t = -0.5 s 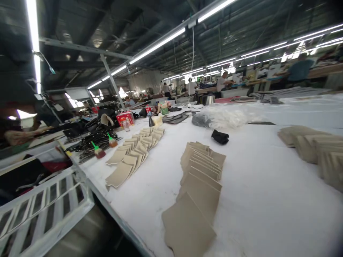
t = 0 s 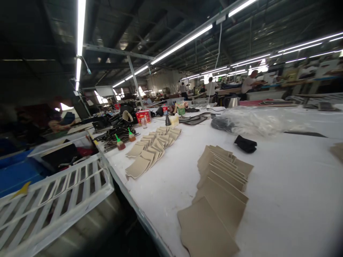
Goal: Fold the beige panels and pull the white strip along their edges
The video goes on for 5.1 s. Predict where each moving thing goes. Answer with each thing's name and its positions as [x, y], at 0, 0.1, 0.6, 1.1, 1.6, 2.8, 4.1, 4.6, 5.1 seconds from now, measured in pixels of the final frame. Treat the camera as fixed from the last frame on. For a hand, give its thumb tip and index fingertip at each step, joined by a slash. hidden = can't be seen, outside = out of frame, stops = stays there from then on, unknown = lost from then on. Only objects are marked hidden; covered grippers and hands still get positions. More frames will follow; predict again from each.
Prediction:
beige panel: [205, 231] [205, 231] [205, 231] [205, 231] [205, 231] [205, 231] [205, 231] [205, 231] [207, 238]

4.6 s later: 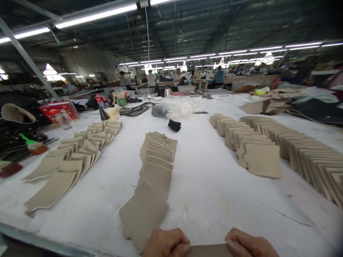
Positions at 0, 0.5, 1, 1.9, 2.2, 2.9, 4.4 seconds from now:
beige panel: [209, 252] [230, 190] [206, 168] [210, 166] stops
beige panel: [143, 215] [149, 214] [167, 238] outside outside outside outside
left hand: [191, 246]/outside [147, 203]/[143, 180] [160, 213]/[151, 216] [177, 255]/outside [182, 256]/outside [179, 244]/[175, 252] outside

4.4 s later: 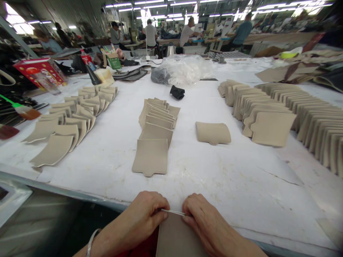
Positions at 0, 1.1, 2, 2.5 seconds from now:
beige panel: [177, 238] [186, 247] [196, 251] [196, 250]
left hand: [165, 214]/[170, 221] [182, 221]/[187, 234] [189, 223]/[190, 236] [187, 223]/[189, 237]
right hand: [189, 215]/[187, 223] [193, 224]/[191, 225] [197, 230]/[200, 229] [206, 231]/[207, 231]

